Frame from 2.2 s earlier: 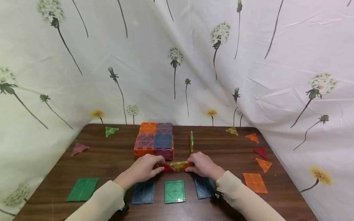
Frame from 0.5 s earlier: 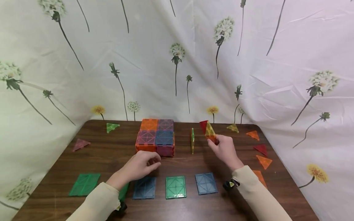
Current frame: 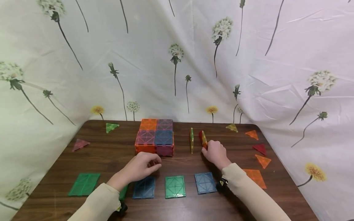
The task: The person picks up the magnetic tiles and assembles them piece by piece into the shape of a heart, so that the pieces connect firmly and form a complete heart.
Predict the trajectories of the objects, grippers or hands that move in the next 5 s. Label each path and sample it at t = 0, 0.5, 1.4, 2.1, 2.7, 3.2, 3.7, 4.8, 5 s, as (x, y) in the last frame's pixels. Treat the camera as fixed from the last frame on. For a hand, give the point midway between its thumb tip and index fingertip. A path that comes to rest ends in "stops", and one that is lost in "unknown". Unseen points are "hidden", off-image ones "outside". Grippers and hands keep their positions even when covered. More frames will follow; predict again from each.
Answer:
purple triangle tile: (80, 144) (80, 144) (80, 144) (80, 144) (80, 144) (85, 148) (86, 149) (141, 162) (149, 164)
orange triangle tile: (264, 161) (264, 161) (264, 161) (264, 161) (264, 161) (261, 159) (261, 160) (224, 159) (216, 159)
left hand: (154, 165) (154, 166) (152, 166) (121, 158) (79, 147) (76, 151) (80, 151) (136, 165) (144, 166)
right hand: (199, 150) (196, 149) (195, 150) (210, 152) (252, 159) (255, 161) (255, 160) (215, 161) (208, 161)

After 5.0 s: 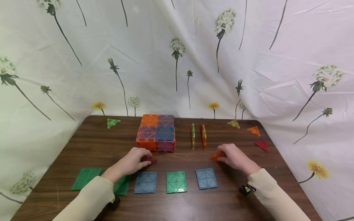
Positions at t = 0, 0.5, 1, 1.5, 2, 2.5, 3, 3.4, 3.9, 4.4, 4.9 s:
purple triangle tile: (149, 160) (169, 161) (177, 160) stops
orange triangle tile: (217, 156) (199, 158) (187, 157) (183, 158) stops
red triangle tile: (262, 145) (262, 145) (262, 145) (262, 145) (262, 145) (260, 146) (258, 146) (259, 149) (255, 145) (219, 150) (198, 158)
left hand: (145, 162) (162, 163) (171, 162) stops
right hand: (209, 158) (194, 158) (180, 158) (179, 158) (217, 145) (247, 145) (250, 148) (252, 152) (245, 143) (212, 150) (192, 159)

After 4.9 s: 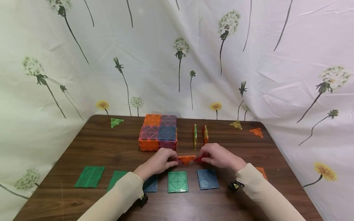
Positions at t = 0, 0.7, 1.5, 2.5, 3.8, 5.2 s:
purple triangle tile: (179, 162) (181, 161) (185, 153) (218, 132) stops
orange triangle tile: (186, 159) (188, 159) (194, 151) (221, 132) stops
red triangle tile: (200, 158) (197, 160) (202, 153) hidden (219, 143) (219, 143)
left hand: (171, 163) (172, 163) (175, 153) (163, 154) (144, 142) (112, 129)
right hand: (194, 159) (191, 160) (194, 152) (215, 138) (224, 129) (226, 128)

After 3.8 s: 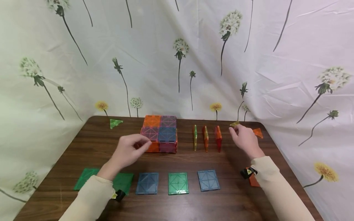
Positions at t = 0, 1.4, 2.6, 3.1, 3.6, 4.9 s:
light green triangle tile: (115, 123) (115, 123) (116, 134) (114, 136) (117, 131) (182, 160)
yellow triangle tile: (235, 124) (235, 124) (236, 134) (238, 134) (238, 141) (191, 157)
left hand: (143, 143) (111, 130) (112, 135) (111, 132) (112, 128) (173, 159)
right hand: (225, 130) (226, 128) (228, 136) (230, 136) (231, 140) (183, 157)

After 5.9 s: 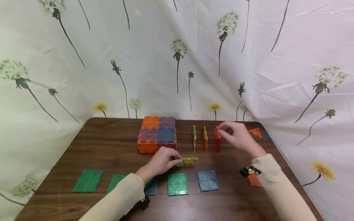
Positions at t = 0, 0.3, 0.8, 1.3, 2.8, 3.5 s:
orange triangle tile: (256, 132) (256, 132) (256, 132) (254, 138) (212, 157) (200, 163)
right hand: (211, 131) (236, 126) (245, 135) (247, 139) (205, 159) (193, 164)

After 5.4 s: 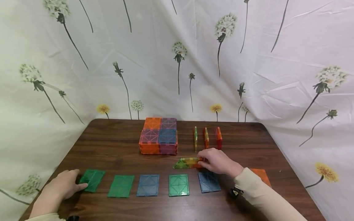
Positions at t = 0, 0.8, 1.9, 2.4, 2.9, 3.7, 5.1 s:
light green triangle tile: (180, 164) (181, 164) (185, 162) (187, 160) (189, 157) (191, 157) (193, 159)
yellow triangle tile: (190, 161) (191, 161) (194, 159) (196, 158) (196, 156) (198, 155) (199, 157)
orange triangle tile: (199, 164) (198, 164) (202, 162) (204, 162) (204, 160) (205, 159) (207, 161)
green square tile: hidden (91, 179) (155, 163) (176, 162) (181, 159) (183, 161) (186, 163)
green square tile: (179, 185) (179, 185) (179, 185) (179, 185) (179, 185) (179, 185) (179, 194)
blue square tile: (209, 182) (209, 182) (209, 182) (209, 182) (209, 182) (209, 182) (208, 175)
right hand: (191, 163) (190, 164) (193, 162) (195, 160) (195, 159) (196, 158) (198, 159)

